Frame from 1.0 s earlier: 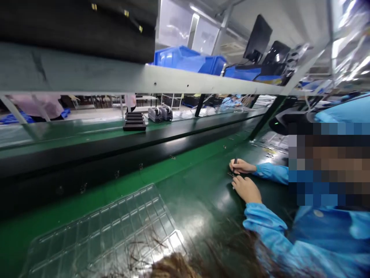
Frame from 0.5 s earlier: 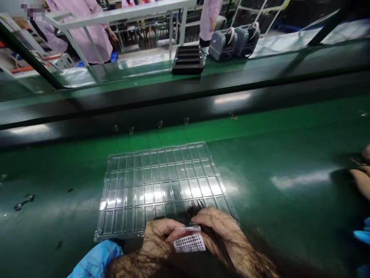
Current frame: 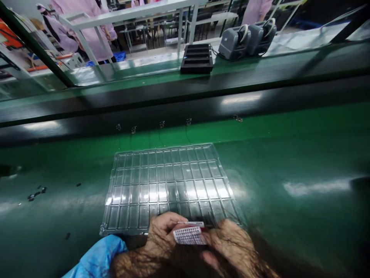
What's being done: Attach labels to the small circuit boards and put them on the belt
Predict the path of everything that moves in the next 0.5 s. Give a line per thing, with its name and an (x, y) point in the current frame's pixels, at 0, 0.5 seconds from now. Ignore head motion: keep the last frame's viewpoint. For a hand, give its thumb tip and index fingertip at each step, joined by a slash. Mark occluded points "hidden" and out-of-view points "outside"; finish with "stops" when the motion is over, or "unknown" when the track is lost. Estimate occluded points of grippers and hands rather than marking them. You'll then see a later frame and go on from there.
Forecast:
red and white label sheet: (189, 233) (190, 223)
left hand: (188, 227)/(190, 227) (183, 221)/(184, 219)
right hand: (204, 253)/(194, 239) (209, 232)/(202, 234)

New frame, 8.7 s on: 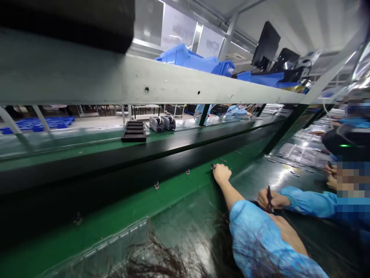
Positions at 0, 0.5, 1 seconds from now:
small black circuit board: (213, 168) (196, 256) hidden
right hand: (211, 168)/(216, 167) (203, 257)/(208, 268) unknown

